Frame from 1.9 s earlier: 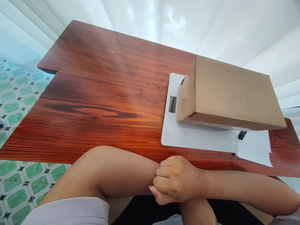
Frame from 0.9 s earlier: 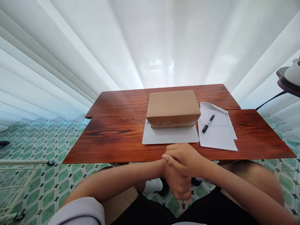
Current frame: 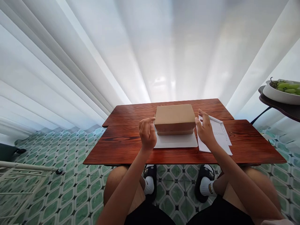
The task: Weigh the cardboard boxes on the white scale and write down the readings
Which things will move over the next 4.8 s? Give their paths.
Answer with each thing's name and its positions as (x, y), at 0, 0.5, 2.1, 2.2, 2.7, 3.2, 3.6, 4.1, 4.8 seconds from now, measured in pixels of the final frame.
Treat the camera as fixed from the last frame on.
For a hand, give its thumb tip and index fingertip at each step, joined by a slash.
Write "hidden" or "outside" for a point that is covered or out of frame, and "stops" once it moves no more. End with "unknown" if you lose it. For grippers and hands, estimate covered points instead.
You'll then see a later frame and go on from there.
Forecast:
brown cardboard box: (175, 119) (175, 119) (176, 118) (175, 118) (172, 115) (161, 113) (146, 115) (127, 117) (127, 124)
left hand: (150, 125)/(155, 121) (150, 121)/(148, 116) (154, 122)/(154, 115) (153, 122)/(154, 115) (149, 121)/(152, 114) (137, 119)/(141, 112) (121, 123)/(127, 115) (102, 126)/(104, 117) (105, 130)/(108, 122)
right hand: (196, 118)/(196, 111) (196, 117)/(197, 112) (193, 119)/(194, 113) (194, 120)/(194, 112) (192, 117)/(191, 108) (181, 113)/(182, 104) (166, 114)/(167, 105) (147, 115)/(149, 106) (143, 120)/(146, 113)

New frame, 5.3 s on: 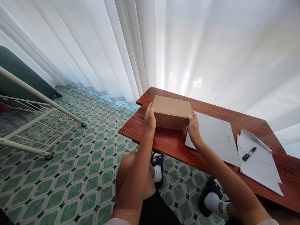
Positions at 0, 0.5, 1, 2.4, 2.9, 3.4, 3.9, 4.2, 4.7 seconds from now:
left hand: (151, 108)/(153, 102) (150, 112)/(152, 104) (149, 113)/(151, 105) (164, 112)/(158, 92) (208, 129)/(221, 124) (230, 166)/(231, 174) (249, 186)/(243, 187) (280, 210)/(273, 204) (281, 204)/(277, 202)
right hand: (190, 115)/(190, 109) (188, 115)/(189, 109) (187, 116)/(189, 110) (209, 118)/(202, 112) (235, 137)/(220, 144) (232, 156)/(237, 168) (238, 160)/(239, 167) (263, 153)/(255, 151) (258, 153)/(251, 146)

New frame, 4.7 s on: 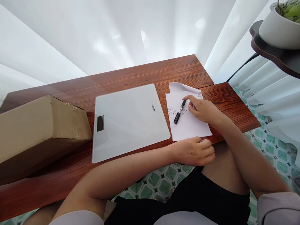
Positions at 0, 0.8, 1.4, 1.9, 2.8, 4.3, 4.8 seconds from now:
black pen: (180, 110) (189, 100) (216, 102) (210, 103) (210, 103) (191, 100) (189, 99)
left hand: (210, 153)/(207, 151) (204, 149)/(207, 144) (203, 148)/(205, 144) stops
right hand: (190, 106)/(184, 100) (192, 98)/(187, 95) (192, 103)/(199, 107) (187, 106)/(195, 111) (188, 104)/(196, 110) (198, 99)/(197, 95) (199, 100)/(196, 96)

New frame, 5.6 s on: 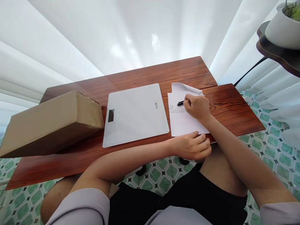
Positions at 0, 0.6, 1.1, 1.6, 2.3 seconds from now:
left hand: (207, 149)/(207, 146) (185, 152)/(188, 146) (145, 147)/(149, 145) (122, 139)/(126, 139) (40, 146)/(47, 141)
right hand: (187, 100)/(188, 105) (194, 98)/(192, 102) (190, 97)/(188, 101) (175, 104)/(175, 107) (140, 102)/(139, 104)

